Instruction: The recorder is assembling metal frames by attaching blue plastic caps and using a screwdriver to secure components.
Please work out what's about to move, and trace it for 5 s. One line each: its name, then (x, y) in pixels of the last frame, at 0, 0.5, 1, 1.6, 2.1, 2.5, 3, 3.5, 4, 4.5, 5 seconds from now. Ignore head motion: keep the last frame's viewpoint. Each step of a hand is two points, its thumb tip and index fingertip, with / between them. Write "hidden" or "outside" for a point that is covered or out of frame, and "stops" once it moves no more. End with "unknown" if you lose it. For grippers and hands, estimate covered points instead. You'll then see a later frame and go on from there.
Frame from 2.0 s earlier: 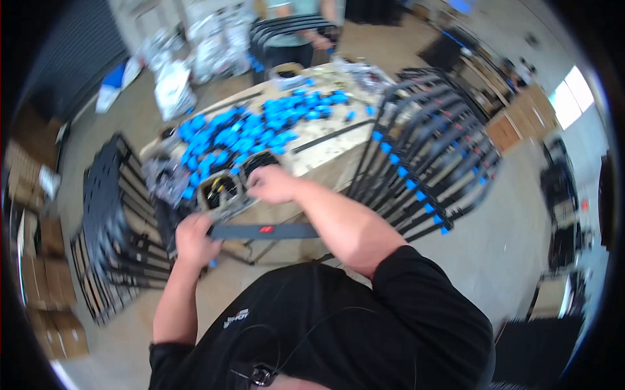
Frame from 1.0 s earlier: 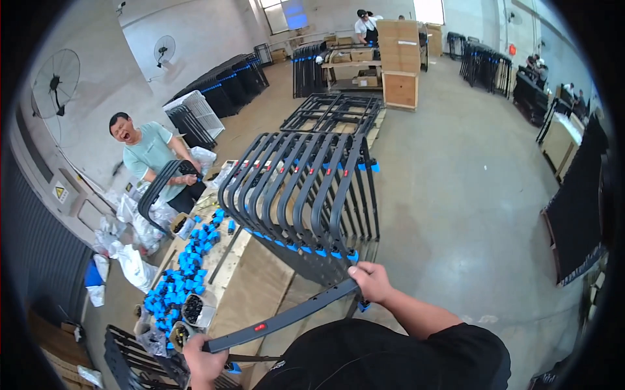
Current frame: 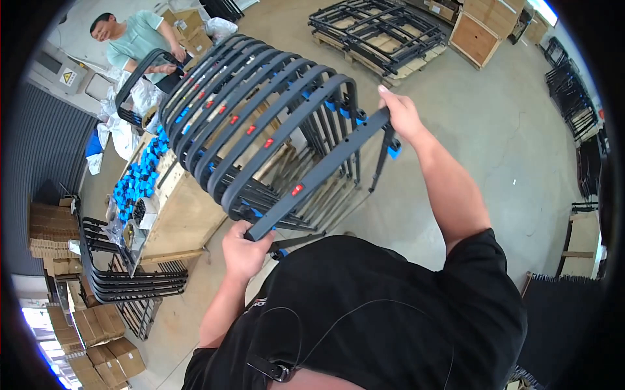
black metal frame with red switch and blue caps: (320, 171) (310, 149) (299, 157) (303, 172) stops
black metal frame with rectangular slot: (88, 274) (88, 274) (88, 274) (88, 274) (88, 274) (88, 274) (88, 274) (88, 274) (88, 274) (85, 274) (91, 317)
left hand: (271, 233)/(258, 237) (266, 217)/(254, 214) (262, 216)/(250, 214) (245, 229)/(233, 220) (280, 346)/(283, 345) (233, 332)/(236, 332) (235, 346)/(239, 346) (174, 333)/(179, 333) (102, 296)/(104, 296) (92, 279)/(99, 282) (108, 325)/(109, 324)
right hand: (382, 89)/(382, 112) (368, 76)/(365, 84) (371, 77)/(365, 90) (406, 122)/(401, 123) (287, 230)/(293, 229) (220, 241)/(225, 237) (155, 281)/(158, 278) (156, 260)/(159, 258) (155, 245)/(157, 242) (155, 251)/(157, 248) (157, 258)/(158, 254)

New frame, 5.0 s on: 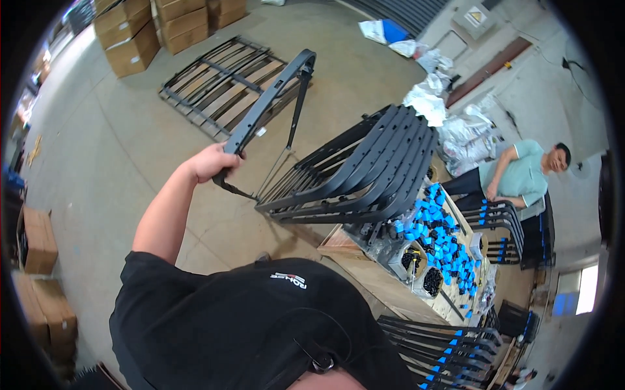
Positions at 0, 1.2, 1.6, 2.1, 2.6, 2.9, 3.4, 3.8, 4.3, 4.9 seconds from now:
black metal frame with rectangular slot: (264, 102) (276, 288) (350, 332) (427, 331) (452, 295) (458, 291) stops
left hand: (243, 162)/(244, 159) (177, 290)/(169, 273) (216, 295)/(218, 303) (365, 270)/(359, 280) (405, 235)/(398, 235) (427, 238)/(418, 232) (445, 261)/(434, 249) stops
right hand: (379, 299)/(383, 300) (335, 297)/(342, 292) (378, 315)/(386, 311) (444, 342)/(450, 345) (452, 311)/(455, 310) (454, 304)/(459, 299) (436, 318)/(441, 316) (422, 281)/(423, 277) (430, 279)/(431, 273) (429, 281)/(431, 279)

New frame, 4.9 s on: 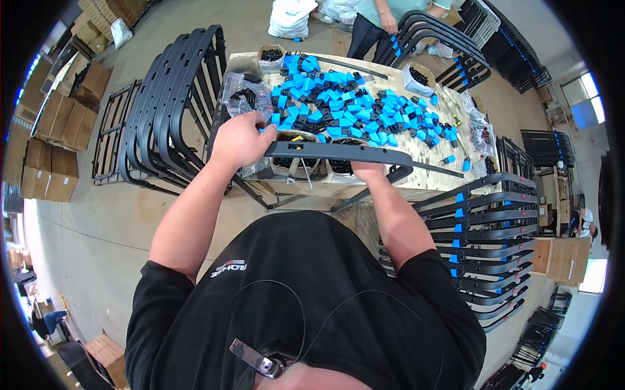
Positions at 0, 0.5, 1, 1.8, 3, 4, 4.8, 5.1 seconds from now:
handful of small black screws: hidden hidden hidden hidden (351, 184) (393, 117) (326, 75) hidden
left hand: (273, 129)/(261, 129) (272, 127)/(260, 127) (271, 127)/(258, 127) (269, 126)/(258, 128) (268, 125)/(258, 126) (269, 125)/(258, 126) (270, 193)/(269, 186) (281, 169)/(279, 163)
right hand: (352, 155)/(356, 150) (354, 164)/(355, 149) (351, 168)/(351, 158) (352, 160)/(354, 147) (347, 173)/(346, 171) (392, 104)/(384, 105) (321, 63)/(322, 72) (313, 77)/(317, 77)

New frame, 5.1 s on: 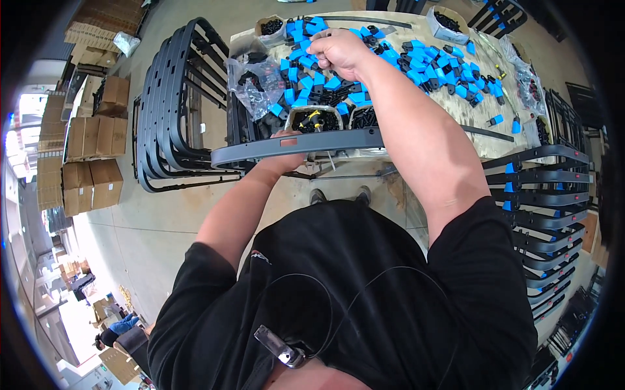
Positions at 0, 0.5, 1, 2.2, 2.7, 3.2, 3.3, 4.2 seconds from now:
left hand: (302, 149)/(301, 142) (322, 146)/(325, 137) (317, 140)/(315, 139) (303, 176)/(304, 175) (319, 39)/(320, 38) (305, 85)/(297, 82) (318, 84)/(304, 80) (285, 50)/(295, 49)
right hand: (306, 46)/(311, 45) (319, 29)/(322, 47) (320, 37)/(327, 52) (313, 49)/(314, 57) (317, 29)/(309, 45) (314, 26)/(317, 46) (312, 32)/(317, 50) (316, 36)/(324, 50)

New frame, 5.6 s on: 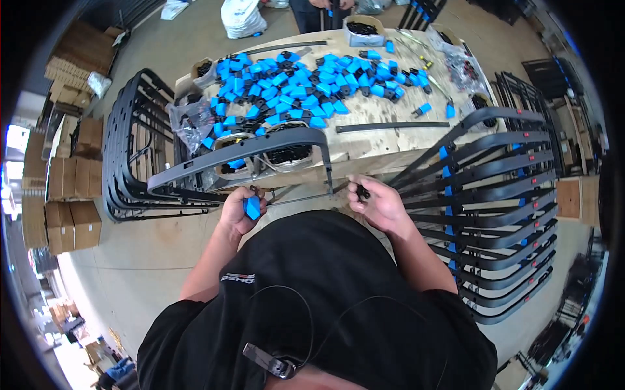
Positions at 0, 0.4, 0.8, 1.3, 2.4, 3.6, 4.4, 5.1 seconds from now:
blue and black plastic cap: (253, 206) (268, 208) (290, 202) (310, 197) (332, 184) (330, 174) stops
handful of small black screws: (362, 193) (353, 187) (356, 190) (356, 188) (345, 178) (335, 198) (341, 193) hidden
left hand: (251, 193)/(257, 191) (268, 197)/(277, 188) (292, 194)/(298, 186) (321, 194)/(320, 193) (335, 186)/(337, 178) (328, 194)/(329, 187) (327, 185)/(326, 178) (319, 167)/(318, 178)
right hand: (365, 179)/(352, 178) (350, 172)/(335, 173) (350, 178)/(351, 177) (354, 176)/(348, 176) (342, 167)/(339, 168) (336, 172)/(317, 188) (332, 178)/(329, 185) (332, 172)/(338, 170)

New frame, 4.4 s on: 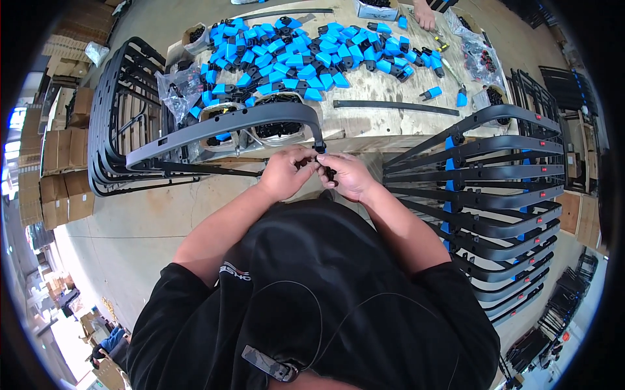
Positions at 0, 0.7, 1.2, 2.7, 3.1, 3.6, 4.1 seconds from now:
blue and black plastic cap: (223, 136) (223, 136) (223, 136) (223, 136) (223, 136) (216, 136) (216, 150)
handful of small black screws: (330, 175) hidden hidden (281, 176) (221, 184) (178, 196) (178, 199)
left hand: (315, 165)/(315, 156) (309, 143)/(307, 155) (306, 148)/(303, 148) (277, 188)/(276, 170) (213, 191)/(215, 181) (179, 200)/(182, 199) (177, 201)/(179, 200)
right hand: (322, 157)/(317, 165) (322, 150)/(330, 148) (322, 149)/(330, 147) (285, 146)/(269, 162) (218, 165)/(213, 175) (215, 140)/(222, 129) (210, 145)/(217, 143)

